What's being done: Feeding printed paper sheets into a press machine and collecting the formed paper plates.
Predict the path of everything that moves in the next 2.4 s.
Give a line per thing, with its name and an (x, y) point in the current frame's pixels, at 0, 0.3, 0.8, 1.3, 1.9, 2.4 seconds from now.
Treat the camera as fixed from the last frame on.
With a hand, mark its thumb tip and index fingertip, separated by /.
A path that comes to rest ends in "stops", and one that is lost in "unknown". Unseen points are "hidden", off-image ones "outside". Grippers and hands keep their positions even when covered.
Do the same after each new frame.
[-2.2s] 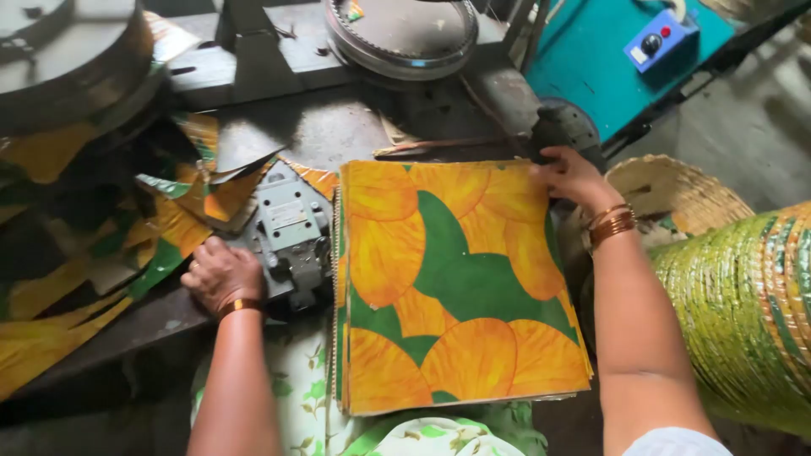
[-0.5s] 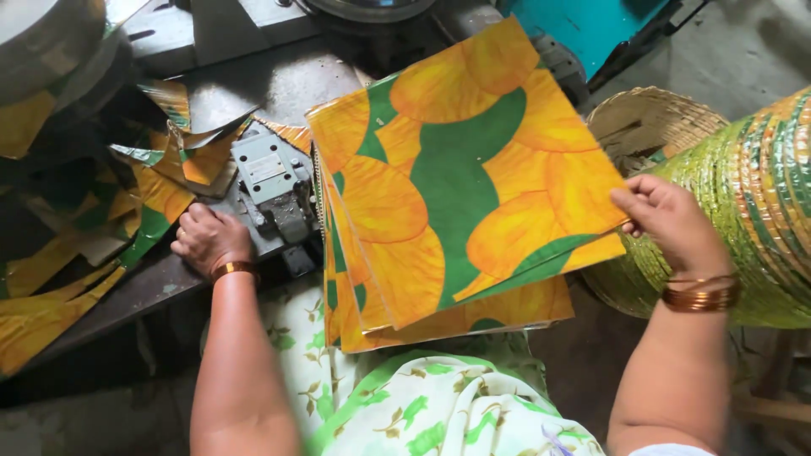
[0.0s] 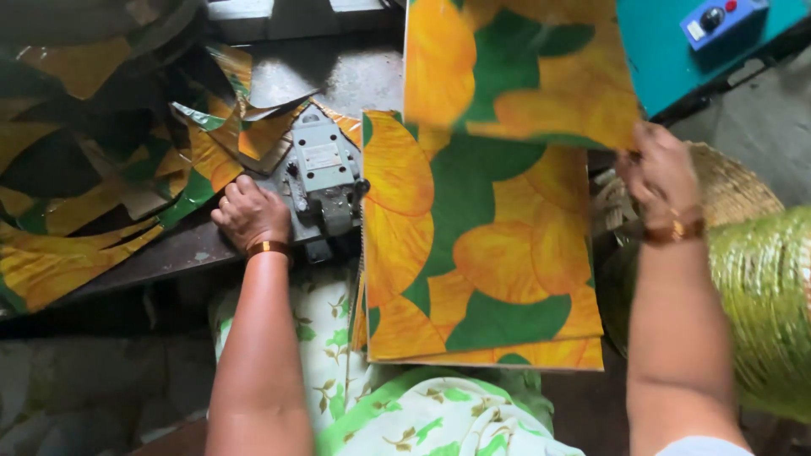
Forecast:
yellow-green printed paper sheet: (520, 57) outside (479, 1) outside outside outside
black-knobbed press lever: hidden (679, 117) (679, 117) (679, 117) (668, 135) (669, 137)
right hand: (639, 125)/(626, 124) (533, 51)/(532, 41) (537, 28)/(532, 38) (531, 32)/(527, 40) (675, 109)/(685, 117) (705, 128)/(699, 156)

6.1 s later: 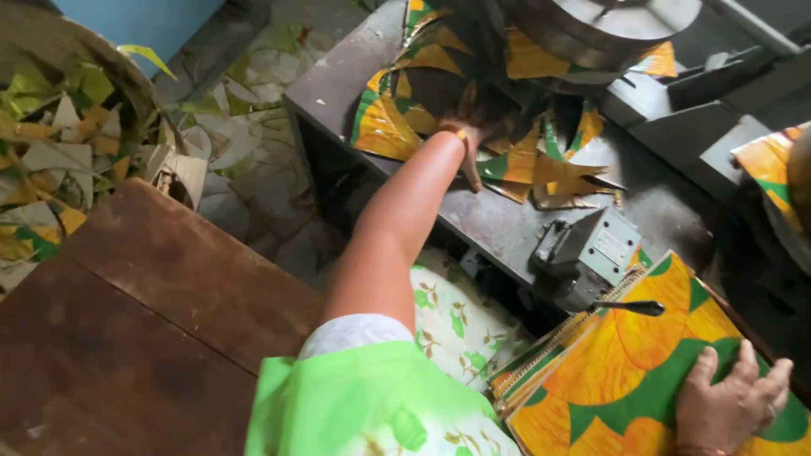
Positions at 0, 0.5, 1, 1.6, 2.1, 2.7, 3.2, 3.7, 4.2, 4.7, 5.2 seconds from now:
large bunch of paper offcuts: (431, 114) (278, 79) hidden hidden hidden hidden hidden hidden hidden hidden hidden
small bunch of paper offcuts: (568, 165) (568, 165) (568, 165) (587, 192) (253, 55) hidden hidden hidden hidden hidden hidden
yellow-green paper plate: hidden hidden hidden hidden hidden hidden hidden hidden (646, 19) (646, 19) (620, 12)
curved paper offcut frame: hidden hidden hidden hidden hidden hidden (576, 38) (490, 95) (467, 151) (452, 128) (452, 128)
left hand: (472, 187)/(506, 110) (266, 103)/(255, 57) (299, 120)/(283, 51) (555, 236)/(606, 205) (239, 137)/(234, 104) (401, 175)/(402, 142) (540, 72)/(530, 77) (446, 93)/(450, 94) (435, 131)/(427, 155) (588, 90)/(593, 63) (617, 66)/(654, 35)

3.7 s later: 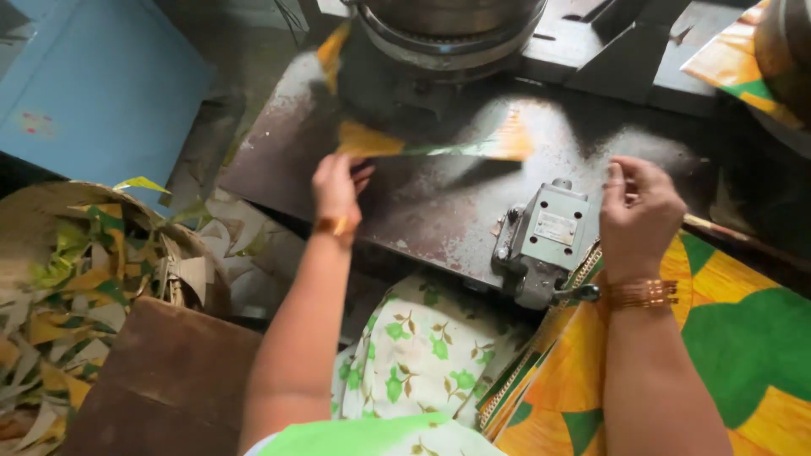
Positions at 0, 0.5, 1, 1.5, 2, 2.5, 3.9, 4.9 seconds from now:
yellow-green printed paper sheet: (697, 361) (697, 361) (697, 361) (697, 361) (697, 361) (697, 361) (697, 361) (670, 289)
yellow-green paper plate: hidden (456, 27) (456, 27) (441, 26) (460, 9) (439, 206) hidden hidden
curved paper offcut frame: (380, 137) (386, 192) (358, 180) stops
left hand: (346, 151)/(352, 149) (354, 186)/(358, 208) (464, 94)/(455, 71) (487, 59)/(500, 21) (493, 57)/(501, 44) (442, 256)/(435, 227) (526, 433)/(518, 372) (464, 354)/(468, 314)
right hand: (625, 165)/(622, 159) (538, 224)/(544, 222) (589, 168)/(588, 173) (576, 164)/(581, 173) (581, 175)/(586, 173) (529, 241)/(525, 221) outside outside

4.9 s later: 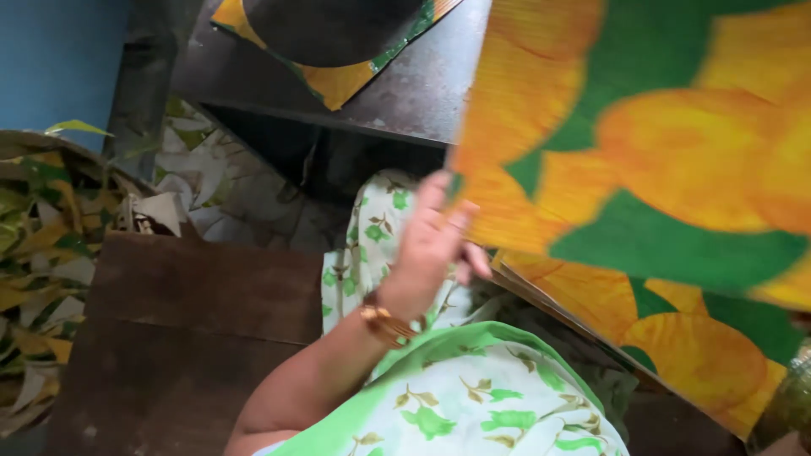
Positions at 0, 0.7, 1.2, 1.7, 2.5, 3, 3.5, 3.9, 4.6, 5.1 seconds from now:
yellow-green printed paper sheet: (646, 139) hidden hidden hidden hidden hidden hidden outside stops
black-knobbed press lever: hidden (559, 115) (543, 145) (543, 145) (540, 147) (537, 144) (538, 144) (540, 148) (552, 140) (552, 140)
right hand: (805, 288)/(776, 286) (656, 167)/(654, 127) (557, 169)/(548, 172) (542, 167)/(537, 170) (535, 162)/(531, 169) (529, 158)/(525, 160) (533, 161)/(530, 166) (530, 163)/(531, 167) outside outside

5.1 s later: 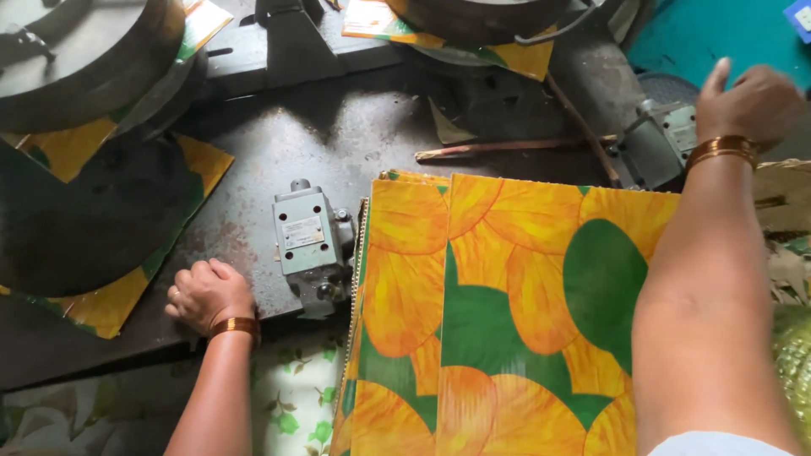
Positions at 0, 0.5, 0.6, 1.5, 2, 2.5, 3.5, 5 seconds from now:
curved paper offcut frame: hidden hidden hidden hidden hidden (517, 37) (259, 137) (288, 183)
black-knobbed press lever: (748, 117) (727, 106) (727, 102) (720, 108) (726, 109) (737, 133) stops
left hand: (215, 261)/(213, 277) (210, 263)/(208, 279) (209, 262)/(208, 279) (205, 266)/(205, 278) (206, 265)/(204, 277) (213, 263)/(213, 272) (223, 252)/(225, 262) unknown
right hand: (736, 67)/(743, 94) (737, 69)/(728, 85) (738, 66)/(726, 83) (738, 60)/(731, 80) (737, 64)/(738, 83) (576, 106)/(588, 89) (337, 108)/(330, 74) outside

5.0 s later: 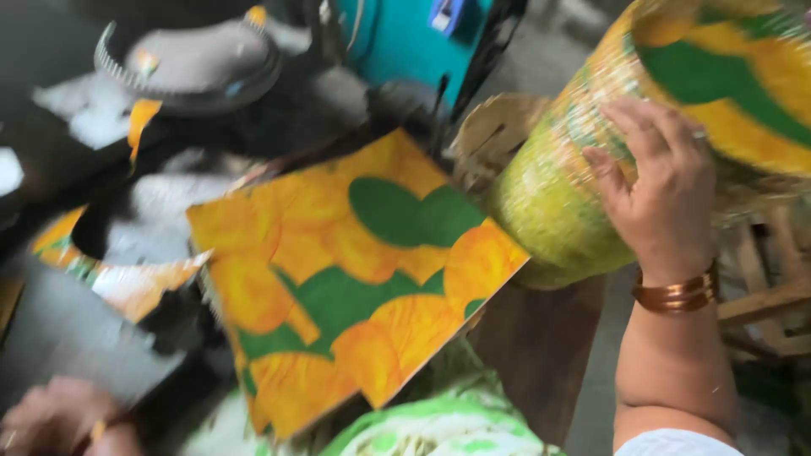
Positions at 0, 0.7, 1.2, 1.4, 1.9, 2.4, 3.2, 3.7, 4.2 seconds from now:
yellow-green printed paper sheet: (374, 266) (328, 175) (186, 112) (188, 113) (221, 102) (190, 109) (151, 107) stops
right hand: (580, 152)/(606, 107) (466, 160)/(466, 166) (289, 101)/(286, 95) (276, 89)/(282, 94) (310, 83)/(306, 80) (273, 82)/(278, 85) unknown

